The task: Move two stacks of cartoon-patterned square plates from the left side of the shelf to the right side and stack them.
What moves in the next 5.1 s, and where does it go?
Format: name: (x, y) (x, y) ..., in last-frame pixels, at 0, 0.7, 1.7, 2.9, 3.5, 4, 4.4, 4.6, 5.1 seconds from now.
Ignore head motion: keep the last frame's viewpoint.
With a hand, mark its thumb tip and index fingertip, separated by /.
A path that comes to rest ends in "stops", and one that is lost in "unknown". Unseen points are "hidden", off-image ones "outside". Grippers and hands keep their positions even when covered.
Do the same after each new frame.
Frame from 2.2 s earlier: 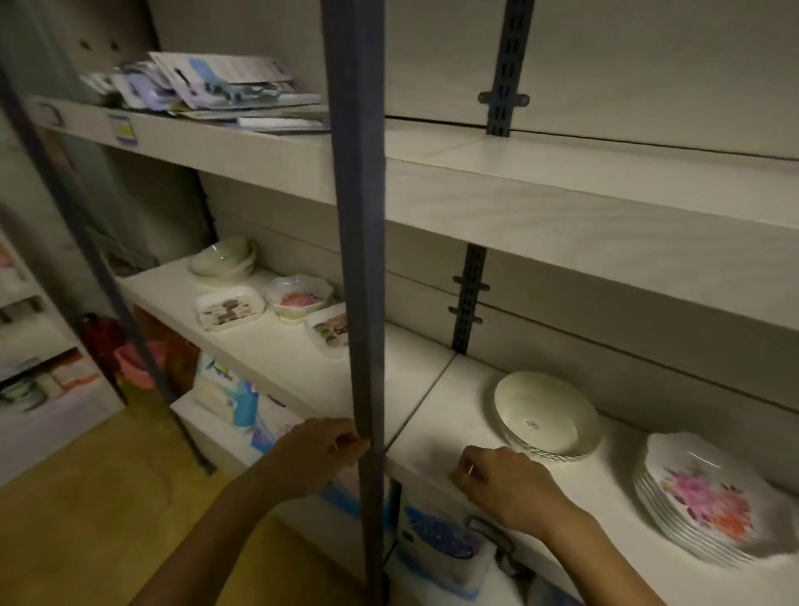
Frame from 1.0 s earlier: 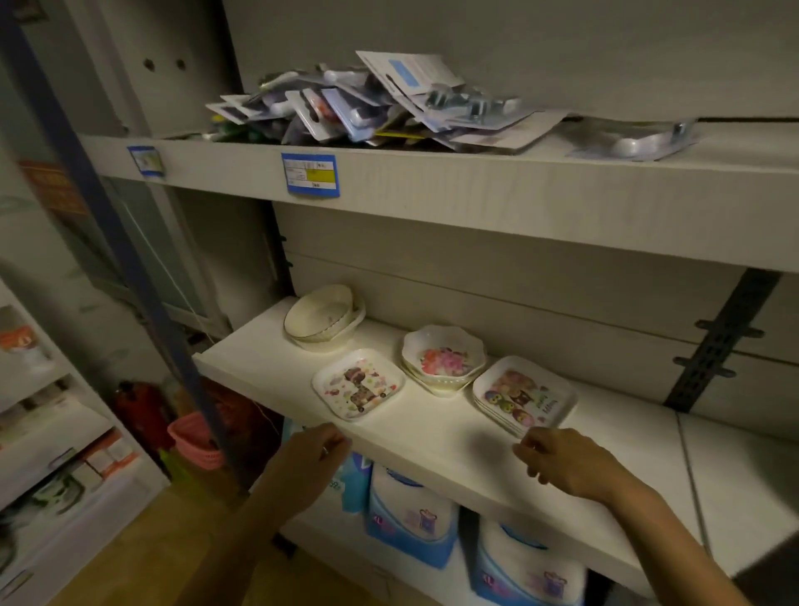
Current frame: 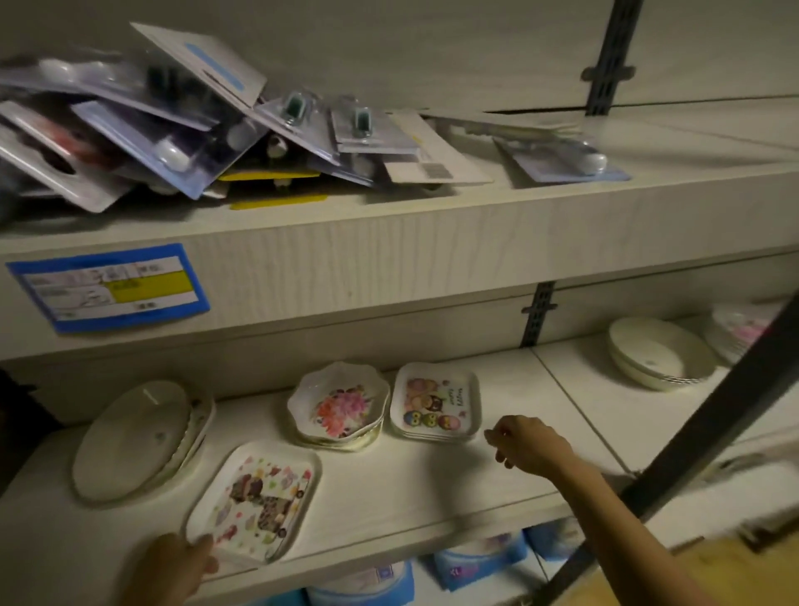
square giraffe plate: (255, 502) (225, 501) (434, 475) outside (773, 363) (762, 335) (776, 339) (779, 333) (761, 338)
square owl plate: (436, 401) (435, 401) (660, 529) outside outside outside outside outside hidden
left hand: (209, 540)/(209, 577) (149, 527)/(160, 521) (378, 450)/(387, 454) outside (798, 329)/(789, 341) outside outside outside outside/(791, 308)
right hand: (484, 429)/(490, 440) (471, 423)/(482, 426) (742, 600)/outside outside outside outside outside outside outside

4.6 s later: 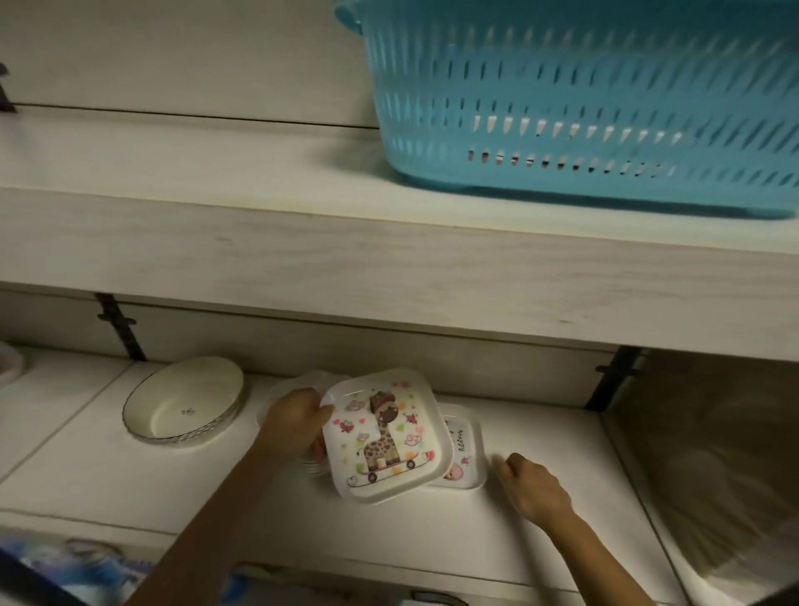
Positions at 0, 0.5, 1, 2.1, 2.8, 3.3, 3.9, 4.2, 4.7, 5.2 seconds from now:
square giraffe plate: (387, 434) (433, 439) (416, 442) stops
left hand: (330, 403)/(325, 418) (399, 396)/(393, 404) (390, 403)/(386, 413) outside outside outside outside outside outside outside
right hand: (492, 451)/(502, 478) (546, 464)/(539, 509) (512, 466)/(504, 497) outside outside outside outside outside outside outside

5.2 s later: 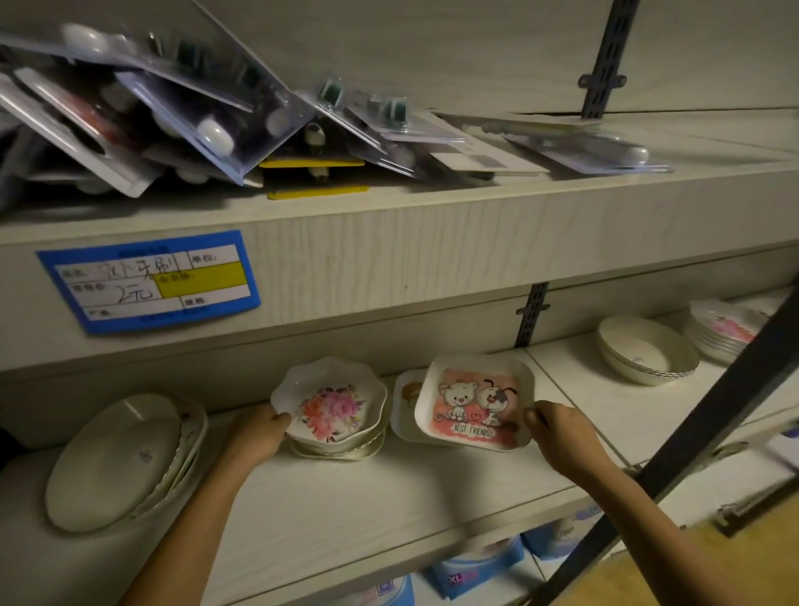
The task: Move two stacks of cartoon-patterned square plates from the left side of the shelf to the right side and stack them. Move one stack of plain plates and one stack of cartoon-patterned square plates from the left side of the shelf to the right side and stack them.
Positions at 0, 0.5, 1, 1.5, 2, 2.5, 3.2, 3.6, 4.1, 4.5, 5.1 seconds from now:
scalloped floral plate: (330, 402) (412, 414) (610, 501) outside outside (760, 343) (714, 321) (729, 320) stops
square pink Best Friends plate: (476, 401) (578, 450) outside outside outside outside outside outside outside stops
left hand: (283, 415)/(283, 436) (355, 424)/(350, 447) (576, 510)/(576, 547) outside outside (761, 348)/(779, 366) (720, 322)/(728, 336) (737, 321)/(758, 334) (779, 317)/(784, 328) (787, 330)/(775, 338) outside
right hand: (525, 407)/(529, 431) (637, 469)/(633, 491) outside outside outside outside outside outside outside outside outside

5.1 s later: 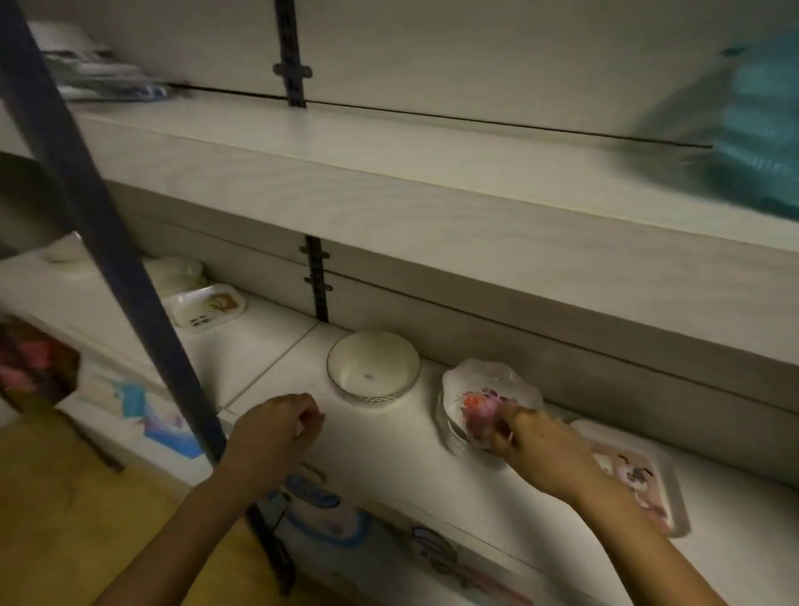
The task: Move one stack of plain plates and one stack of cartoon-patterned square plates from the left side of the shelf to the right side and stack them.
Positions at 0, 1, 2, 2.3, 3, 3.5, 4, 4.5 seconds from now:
square plate with orange food drawing: (205, 309) (205, 309) (205, 309) (211, 312) (159, 318) (135, 312) (61, 371) (8, 500)
round plain cream plate: (172, 274) (172, 274) (172, 274) (172, 274) (169, 280) (140, 267) (115, 300) (94, 381)
left hand: (323, 403)/(316, 409) outside (67, 281)/(56, 287) (57, 270)/(52, 276) (130, 275)/(123, 289) (99, 254)/(81, 255) (80, 267)/(53, 266) (52, 332)/(15, 338)
right hand: (484, 419)/(491, 426) (53, 369)/(68, 362) (179, 308)/(196, 322) (187, 319)/(202, 323) (132, 323)/(147, 328) (104, 322)/(123, 326) (10, 400)/(38, 402) outside

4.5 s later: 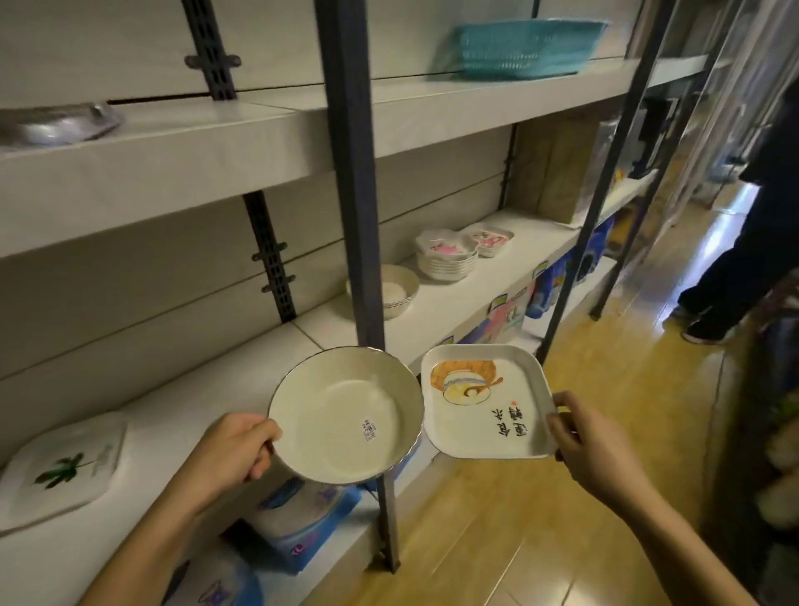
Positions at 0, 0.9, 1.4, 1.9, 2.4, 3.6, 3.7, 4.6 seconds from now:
square plate with orange food drawing: (488, 401) (543, 305) (498, 256) (485, 247) (496, 233) stops
round plain cream plate: (346, 415) (438, 334) (409, 294) (381, 279) stops
left hand: (277, 426)/(273, 454) (413, 348)/(430, 362) (397, 307)/(415, 315) (380, 295)/(395, 296) (399, 280)/(387, 286) (483, 241)/(475, 255) (484, 242)/(476, 255) (479, 333)/(470, 341)
right hand: (545, 411)/(538, 408) (582, 303)/(575, 302) (527, 249)/(522, 249) (510, 238)/(507, 237) (521, 224)/(517, 227) (508, 222)/(503, 221) (507, 218)/(503, 216) (487, 269)/(470, 273)

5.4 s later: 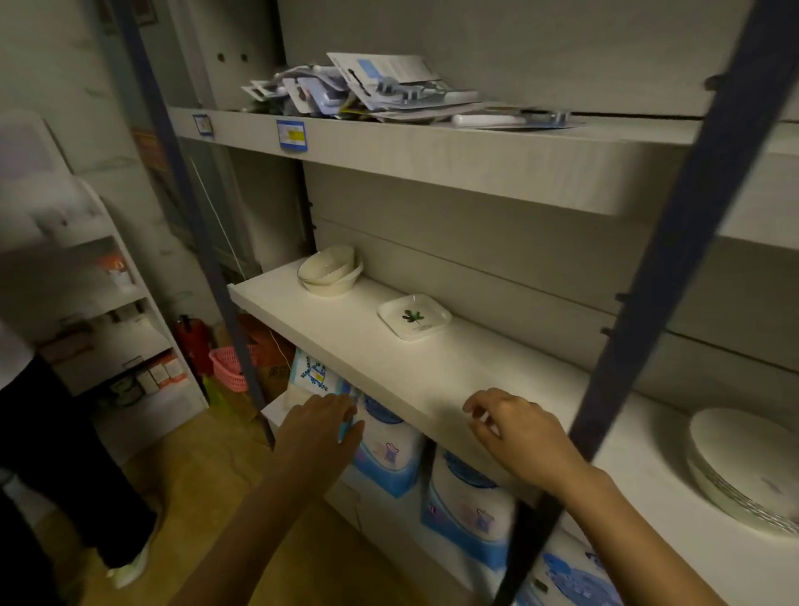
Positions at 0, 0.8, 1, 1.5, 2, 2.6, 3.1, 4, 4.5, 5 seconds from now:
square green leaf plate: (415, 316) (415, 316) (415, 316) (410, 325) (392, 322) (389, 316) (400, 347) outside outside outside
round plain cream plate: (327, 265) (327, 265) (327, 265) (327, 265) (328, 267) (312, 259) (355, 283) (524, 548) (748, 585) (780, 477)
left hand: (366, 411)/(358, 399) (333, 292)/(334, 290) (322, 279)/(324, 279) (293, 257)/(293, 260) (303, 274)/(296, 285) (289, 255)/(289, 264) (324, 270)/(319, 277) (456, 479)/(450, 508) (651, 520)/(665, 552) (708, 459)/(730, 488)
right hand: (467, 411)/(456, 399) (416, 326)/(422, 342) (414, 321)/(426, 340) (411, 332)/(419, 343) (386, 334)/(397, 338) (384, 327)/(395, 332) (394, 367)/(401, 372) outside outside outside

